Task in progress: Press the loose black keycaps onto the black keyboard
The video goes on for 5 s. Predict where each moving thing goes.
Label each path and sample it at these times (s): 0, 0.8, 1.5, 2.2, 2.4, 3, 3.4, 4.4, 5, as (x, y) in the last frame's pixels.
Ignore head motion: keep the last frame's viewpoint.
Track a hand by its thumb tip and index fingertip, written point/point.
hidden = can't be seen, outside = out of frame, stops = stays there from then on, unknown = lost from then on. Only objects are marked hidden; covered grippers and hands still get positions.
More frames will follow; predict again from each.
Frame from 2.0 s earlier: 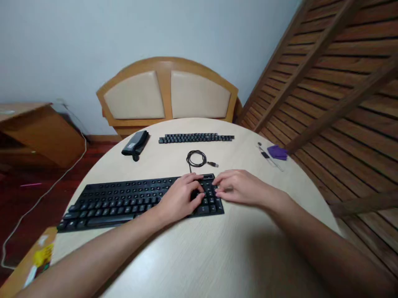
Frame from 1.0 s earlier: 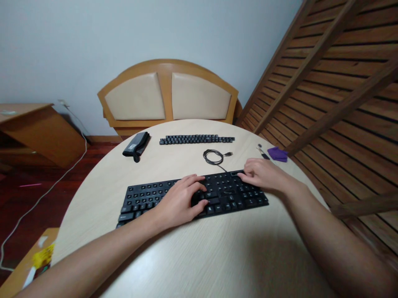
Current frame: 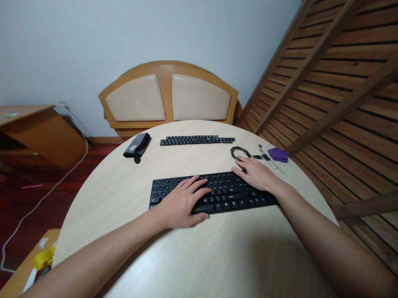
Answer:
wide black keycap: (162, 143) (162, 143) (162, 143) (160, 170) (156, 176) (155, 183) (155, 183) (156, 183) (154, 186)
left hand: (206, 217)/(212, 190) (183, 162)/(182, 158) (163, 146)/(163, 143) (161, 170)/(163, 170) (158, 177)/(159, 178) (154, 183)/(157, 184) stops
right hand: (232, 169)/(233, 163) (214, 213)/(201, 182) (210, 209)/(201, 182) stops

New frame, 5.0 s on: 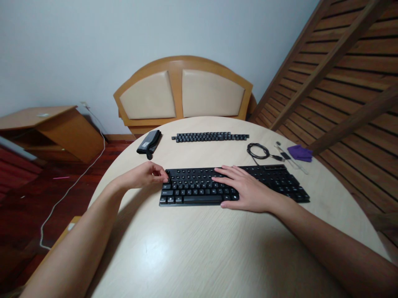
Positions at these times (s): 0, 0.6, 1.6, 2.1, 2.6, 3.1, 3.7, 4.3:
small black keycap: (178, 140) (178, 140) (178, 140) (178, 140) (178, 140) (177, 140) (173, 160) (175, 177)
left hand: (169, 180)/(167, 182) (169, 181)/(165, 183) (173, 184)/(159, 186) (168, 160)/(161, 165) (175, 148)/(175, 142) (177, 143)/(177, 140) (174, 161)/(175, 158) (175, 178)/(176, 178)

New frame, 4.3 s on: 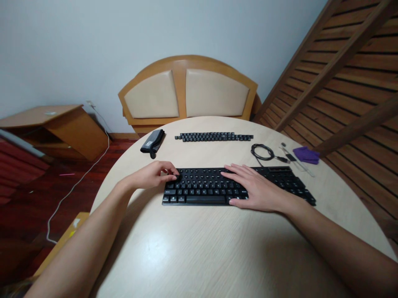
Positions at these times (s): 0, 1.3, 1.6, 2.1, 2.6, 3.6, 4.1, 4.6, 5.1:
left hand: (178, 178)/(179, 178) (176, 181)/(177, 181) (176, 181)/(178, 182) (177, 179)/(179, 182) (177, 180)/(178, 181) (178, 181)/(176, 183) (178, 182)/(176, 184) (180, 177)/(177, 180) (184, 148)/(183, 142)

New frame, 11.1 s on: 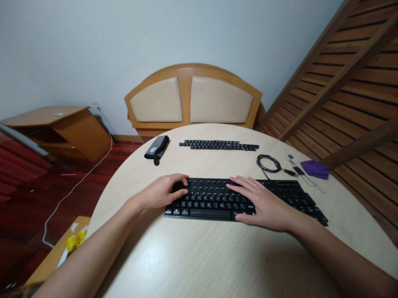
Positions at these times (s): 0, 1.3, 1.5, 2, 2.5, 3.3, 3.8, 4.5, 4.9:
small black keycap: (192, 147) (191, 151) (190, 165) (188, 186) (189, 189) stops
left hand: (186, 191)/(188, 187) (193, 215)/(191, 175) (192, 206)/(191, 176) (184, 190)/(192, 179) (184, 191)/(192, 179) (187, 192)/(193, 179) stops
right hand: (237, 217)/(227, 187) (190, 156)/(191, 155) (192, 165)/(191, 164) (191, 188)/(187, 185) (194, 192)/(190, 189) (192, 193)/(188, 192) (192, 188)/(191, 188) stops

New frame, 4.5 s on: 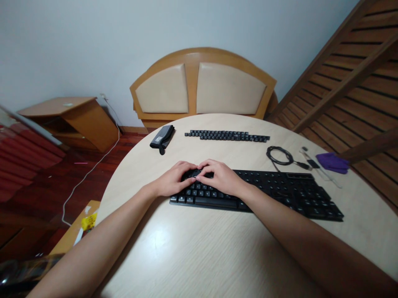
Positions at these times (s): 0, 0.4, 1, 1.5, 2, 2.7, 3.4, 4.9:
small black keycap: (202, 137) (202, 137) (202, 137) (202, 137) (202, 137) (202, 137) (202, 137) (205, 175)
right hand: (198, 178)/(198, 179) (199, 179)/(198, 180) (198, 183)/(198, 182) (198, 182)/(198, 181) (197, 182)/(197, 181) (198, 182)/(198, 181) (205, 147)/(203, 140) (207, 176)/(204, 175)

